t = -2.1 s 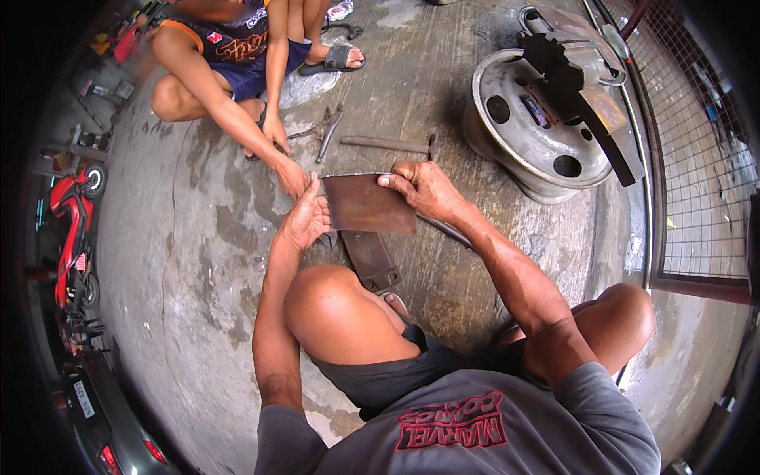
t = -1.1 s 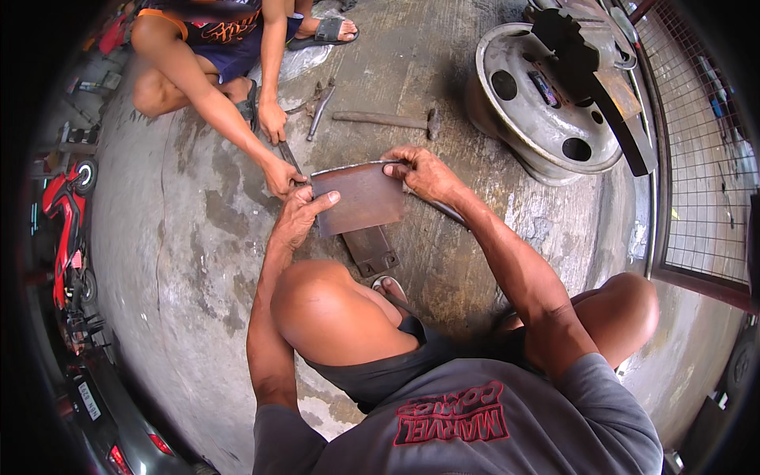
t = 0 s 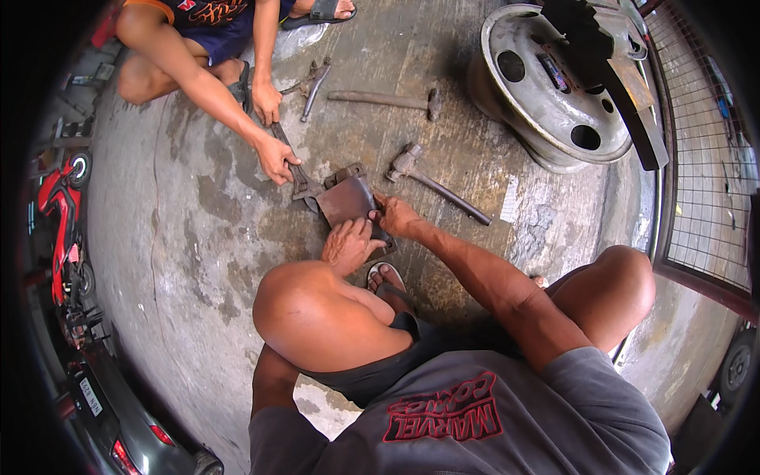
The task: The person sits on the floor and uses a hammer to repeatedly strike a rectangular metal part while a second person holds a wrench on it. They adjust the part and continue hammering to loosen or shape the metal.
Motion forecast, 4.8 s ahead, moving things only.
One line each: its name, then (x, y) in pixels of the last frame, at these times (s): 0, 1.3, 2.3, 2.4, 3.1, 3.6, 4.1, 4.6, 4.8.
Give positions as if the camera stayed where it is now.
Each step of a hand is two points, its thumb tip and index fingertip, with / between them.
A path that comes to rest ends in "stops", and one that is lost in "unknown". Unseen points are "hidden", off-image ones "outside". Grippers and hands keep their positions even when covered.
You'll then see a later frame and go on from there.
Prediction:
rusty rectangular metal sheet: (347, 204) (351, 199) (356, 208) (356, 208) (361, 200) (366, 203) (365, 203) (360, 201) (366, 198)
ball-peen hammer with dark metal handle: (436, 186) (513, 190) (512, 197) (511, 198) (486, 163) (413, 204) (409, 219) (671, 115) (417, 184)
left hand: (378, 247)/(364, 211) (350, 227)/(336, 185) (343, 282)/(320, 249) (341, 279)/(317, 245) (330, 237)/(312, 197) (323, 244)/(305, 200) (322, 248)/(302, 200) (349, 242)/(325, 184) (362, 242)/(339, 180)
right hand: (369, 213)/(374, 193) (507, 217)/(503, 208) (486, 206)/(489, 200) (486, 206)/(488, 201) (486, 195)/(482, 215) (415, 222)/(404, 247) (409, 227)/(396, 252) (704, 196)/(657, 169) (444, 207)/(426, 223)

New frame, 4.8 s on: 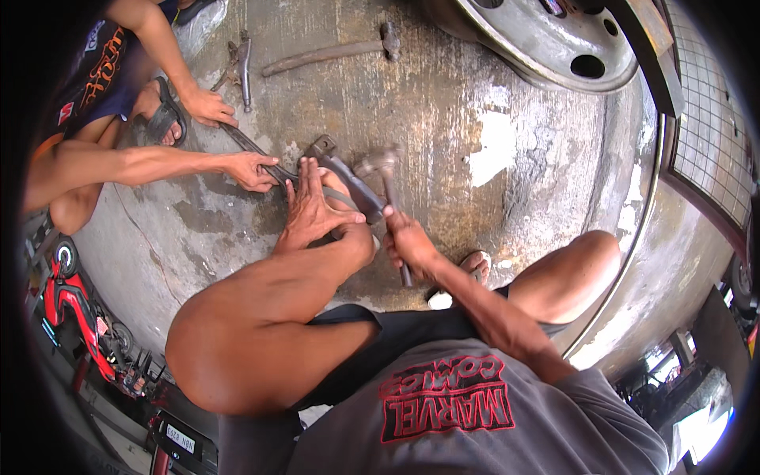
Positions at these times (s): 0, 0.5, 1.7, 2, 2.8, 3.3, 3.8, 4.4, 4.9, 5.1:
rusty rectangular metal sheet: (340, 178) hidden (326, 199) (328, 192) (319, 199) (322, 202) (325, 235) (325, 235) (325, 235) (327, 223)
ball-peen hammer with dark metal handle: (392, 199) (703, 191) (484, 165) (486, 183) (375, 218) (603, 169) (419, 139) (411, 130) (428, 114) (431, 117)
right hand: (425, 184)/(412, 196) (705, 208)/(655, 169) (485, 192)/(478, 218) (455, 200)/(444, 206) (377, 236)/(377, 254) (582, 180)/(539, 175) (424, 156)/(431, 163) (417, 145)/(429, 160) (432, 120)/(441, 135) (434, 124)/(440, 140)

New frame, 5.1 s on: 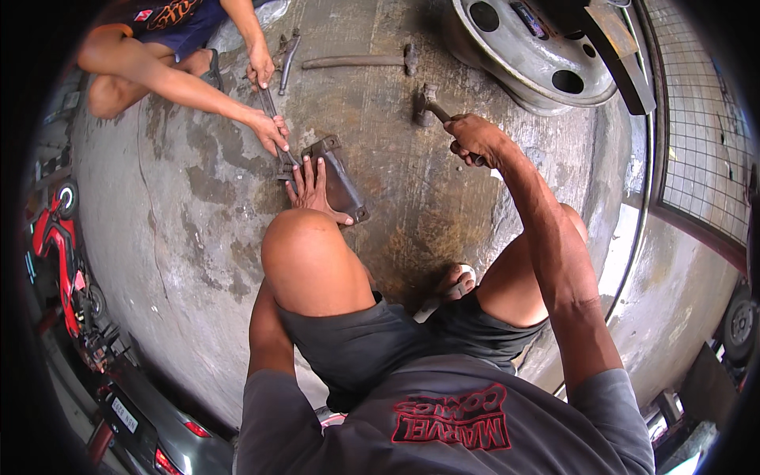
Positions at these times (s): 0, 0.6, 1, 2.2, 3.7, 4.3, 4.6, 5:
rusty rectangular metal sheet: (332, 183) (333, 177) (324, 178) (337, 179) (304, 178) stops
ball-peen hammer with dark metal handle: (444, 118) (445, 127) (444, 133) (617, 174) (413, 227) (374, 229) (619, 252) (378, 235)
left hand: (346, 223)/(318, 160) (337, 216)/(329, 149) (327, 219)/(305, 194) (340, 163)/(328, 140) (278, 77)/(282, 92) (287, 70)/(291, 83) (263, 87)/(262, 103) (280, 60)/(280, 72)
right hand: (445, 124)/(448, 139) (443, 136)/(444, 143) (440, 141)/(436, 154) (613, 176)/(591, 182) (408, 235)/(393, 250) (383, 228)/(372, 243) (605, 260)/(581, 265) (409, 248)/(396, 255)

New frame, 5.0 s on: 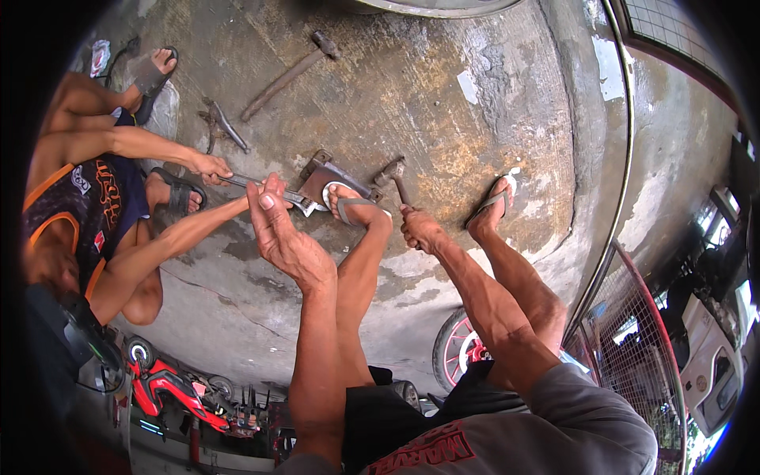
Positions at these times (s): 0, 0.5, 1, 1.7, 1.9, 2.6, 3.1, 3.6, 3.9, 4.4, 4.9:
ball-peen hammer with dark metal handle: (405, 198) (531, 143) (537, 163) (520, 161) (587, 157) (534, 149) (514, 148) (437, 210) (459, 170) (479, 178) (422, 199)
left hand: (262, 208)/(256, 194) (263, 211)/(257, 198) (258, 214)/(250, 202) (252, 224)/(244, 208) (254, 221)/(247, 204) (252, 227)/(247, 204) (254, 225)/(248, 208) (252, 231)/(245, 213) (251, 227)/(246, 211) (252, 224)/(250, 209) (259, 214)/(255, 202)
right hand: (433, 192)/(428, 202) (500, 154)/(486, 163) (529, 180)/(521, 195) (513, 179)/(504, 193) (546, 155)/(527, 164) (521, 153)/(504, 157) (498, 165)/(490, 180) (441, 215)/(442, 230) (449, 191)/(437, 202) (437, 201)/(435, 214) (415, 217)/(416, 231)

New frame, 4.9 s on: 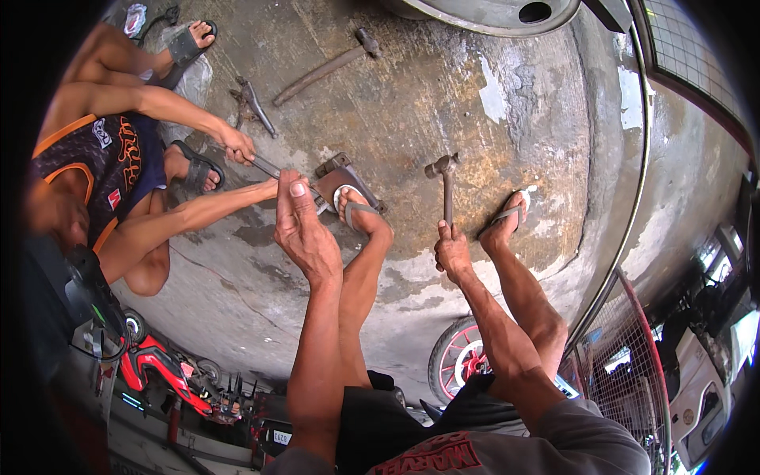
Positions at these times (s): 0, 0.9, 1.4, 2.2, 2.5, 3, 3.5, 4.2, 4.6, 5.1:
rusty rectangular metal sheet: (332, 183) (358, 185) (362, 195) (361, 197) (363, 196) (354, 194) stops
ball-peen hammer with dark metal handle: (448, 204) (467, 223) (459, 235) (490, 218) (488, 216) (468, 212) (468, 187) (519, 209) (444, 196) (643, 227)
left hand: (295, 183)/(289, 172) (361, 191)/(341, 150) (364, 200)/(352, 162) (363, 205)/(351, 169) (362, 204)/(349, 169) (416, 286)/(364, 246) (386, 215)/(347, 197) (381, 182)/(333, 157) (379, 181)/(331, 154) (361, 209)/(322, 180)
right hand: (439, 221)/(436, 234) (465, 241)/(468, 256) (457, 251)/(461, 263) (482, 236)/(485, 250) (481, 235)/(483, 250) (461, 226)/(460, 239) (465, 204)/(455, 213) (519, 216)/(505, 225) (494, 197)/(479, 203) (633, 227)/(617, 225)

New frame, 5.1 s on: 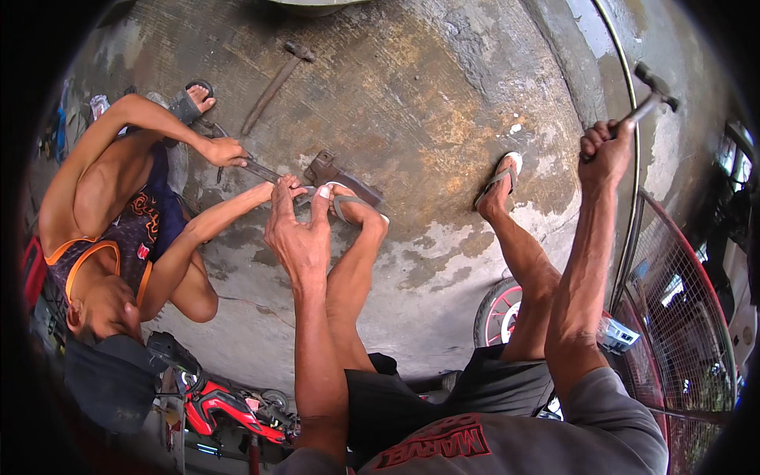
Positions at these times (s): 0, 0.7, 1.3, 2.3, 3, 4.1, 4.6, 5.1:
ball-peen hammer with dark metal handle: (632, 118) (574, 126) (483, 147) (584, 126) (567, 138) (429, 201) (378, 197) (372, 206)
left hand: (322, 192)/(283, 178) (314, 195)/(273, 187) (309, 196)/(270, 187) (308, 197)/(271, 187) (310, 203)/(271, 193) (286, 211)/(252, 208) (283, 209)/(254, 207) (293, 223)/(263, 221)
right hand: (621, 122)/(603, 126) (571, 132)/(560, 145) (486, 156)/(484, 173) (557, 128)/(541, 135) (533, 140)/(521, 149) (433, 210)/(437, 223) (380, 208)/(386, 215) (369, 215)/(374, 226)

